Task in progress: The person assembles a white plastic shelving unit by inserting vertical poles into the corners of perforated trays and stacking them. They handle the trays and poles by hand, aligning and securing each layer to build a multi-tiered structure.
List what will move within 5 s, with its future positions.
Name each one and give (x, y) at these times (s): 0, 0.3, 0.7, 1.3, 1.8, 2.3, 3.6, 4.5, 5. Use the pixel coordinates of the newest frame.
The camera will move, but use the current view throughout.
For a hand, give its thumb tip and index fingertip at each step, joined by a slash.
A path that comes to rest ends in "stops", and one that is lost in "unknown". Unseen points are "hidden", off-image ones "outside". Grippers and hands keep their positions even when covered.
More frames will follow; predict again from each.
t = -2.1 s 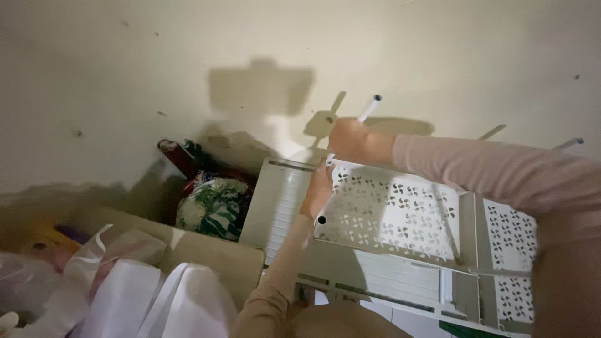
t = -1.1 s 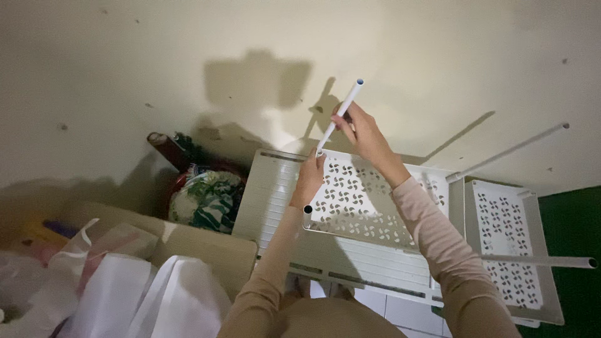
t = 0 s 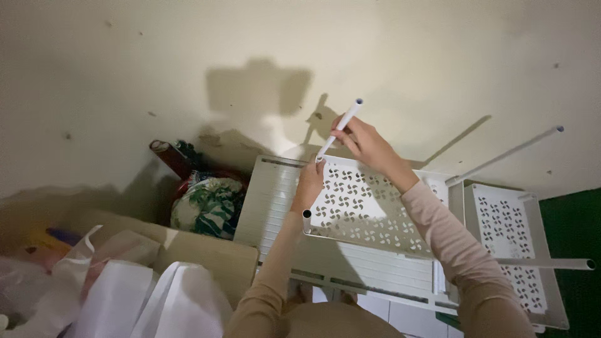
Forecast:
white plastic pole: (339, 130) (329, 130) (320, 129) (322, 132) (322, 132) (326, 127) (334, 141) (334, 141) hidden
white perforated tray: (511, 252) (511, 252) (511, 252) (511, 252) (511, 252) (511, 252) (538, 249) outside (457, 172)
left hand: (323, 160)/(321, 161) (320, 161)/(319, 163) (320, 161)/(319, 159) (324, 158)/(320, 145) (313, 233)/(295, 206) (310, 214)/(305, 223) (320, 248)/(301, 244) (314, 218)/(319, 191) (267, 204)/(294, 195)
right hand: (336, 134)/(337, 129) (326, 136)/(326, 129) (316, 134)/(318, 123) (336, 158)/(346, 134) (455, 256)/(478, 238) (451, 246)/(444, 239) (506, 289)/(510, 284) outside (516, 254)/(523, 240)

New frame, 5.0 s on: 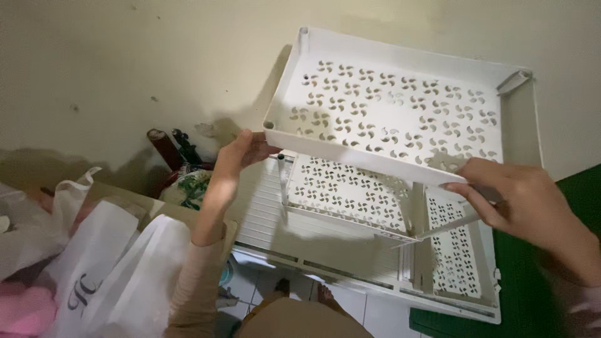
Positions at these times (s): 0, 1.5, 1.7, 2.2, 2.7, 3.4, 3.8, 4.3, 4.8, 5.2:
white perforated tray: (399, 111) (402, 124) (399, 122) (400, 122) (403, 126) (393, 129) (394, 128) (398, 128) (391, 126) (371, 126)
left hand: (243, 131)/(271, 139) (283, 136)/(301, 149) (284, 133)/(301, 152) (285, 141)/(294, 151) (278, 139)/(281, 132) (505, 235)/(518, 176) (512, 220)/(545, 179) (481, 224)/(523, 185) (471, 219)/(495, 187) (512, 232)/(517, 166)
right hand: (451, 191)/(459, 181) (329, 165)/(345, 148) (304, 154)/(319, 149) (304, 157)/(313, 147) (336, 163)/(350, 136) (530, 214)/(491, 193) (471, 213)/(439, 209) (463, 193)/(427, 203) (463, 185)/(442, 176) (481, 179)/(444, 176)

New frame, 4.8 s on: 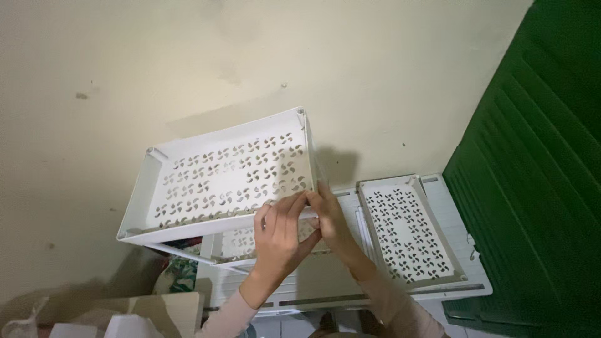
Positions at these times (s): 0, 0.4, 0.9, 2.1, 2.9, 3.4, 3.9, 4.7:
white perforated shelf base with poles: (244, 242) (244, 242) (244, 242) (244, 242) (244, 242) (244, 242) (244, 242) (260, 234)
white perforated tray: (225, 177) (221, 179) (222, 182) (233, 181) (250, 177) (259, 176) (262, 182) (252, 167)
left hand: (319, 225)/(302, 197) (316, 233)/(295, 176) (295, 107)/(285, 125) (146, 94)/(165, 116) (133, 153)/(167, 152) (155, 150)/(181, 155) (151, 146)/(177, 151) (140, 223)/(172, 215)
right hand: (312, 194)/(304, 191) (330, 180)/(310, 189) (303, 113)/(286, 127) (318, 90)/(314, 110) (144, 144)/(170, 151) (145, 144)/(177, 149) (142, 149)/(173, 143) (348, 182)/(326, 195)

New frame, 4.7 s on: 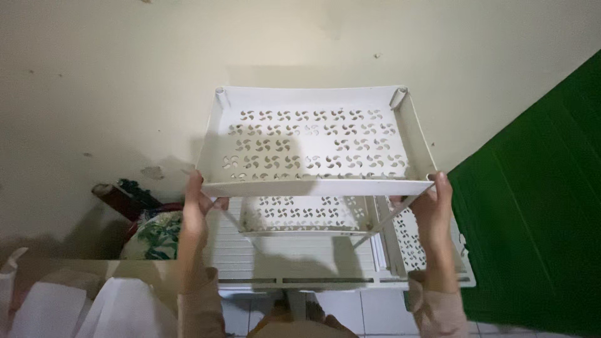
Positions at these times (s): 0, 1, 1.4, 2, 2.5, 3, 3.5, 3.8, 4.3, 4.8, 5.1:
white perforated shelf base with poles: (306, 212) (301, 209) (279, 211) (250, 203) (251, 203) (258, 202) stops
white perforated tray: (315, 143) (309, 139) (284, 133) (246, 129) (249, 135) (243, 136) (193, 138) stops
white perforated tray: (411, 237) (411, 237) (411, 237) (411, 237) (411, 237) (411, 237) (411, 237) (411, 237) (418, 228) (425, 229) (415, 224)
left hand: (193, 177)/(217, 175) (189, 186)/(202, 179) (152, 188)/(172, 182) (105, 173)/(130, 174) (117, 180)/(126, 174) (104, 182)/(132, 167) (251, 244)/(226, 231) (386, 258)/(385, 248) (421, 245)/(406, 242) (423, 239)/(411, 236) (396, 241)/(391, 242)
right hand: (443, 177)/(400, 185) (431, 185)/(406, 192) (405, 183)/(384, 194) (349, 174)/(335, 189) (349, 173)/(341, 189) (367, 178)/(345, 175) (458, 236)/(449, 232) (471, 255)/(479, 252) (453, 256)/(454, 251) (465, 256)/(461, 255) (465, 255)/(460, 253)

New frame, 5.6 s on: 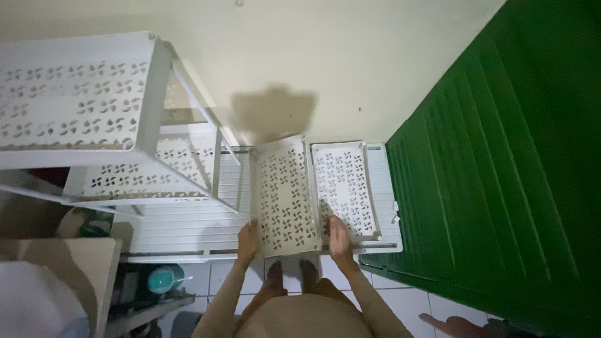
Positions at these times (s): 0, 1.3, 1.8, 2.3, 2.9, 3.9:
white perforated tray: (285, 197) (261, 211) (255, 209) (256, 208) (260, 208) (279, 187)
white plastic pole: hidden hidden (297, 188) (297, 188) (296, 187) (327, 133)
left hand: (256, 212)/(260, 221) (229, 225)/(236, 234) (226, 224)/(232, 237) (225, 227)/(232, 235) (228, 229)/(236, 235) (253, 200)/(241, 184)
right hand: (330, 224)/(330, 216) (294, 209)/(307, 201) (292, 209)/(307, 205) (286, 205)/(302, 207) (277, 196)/(290, 182) (294, 178)/(307, 165)

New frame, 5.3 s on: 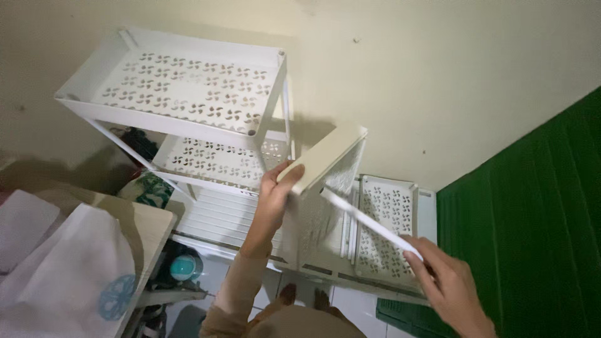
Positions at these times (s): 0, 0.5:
white plastic pole: (374, 225) (361, 230)

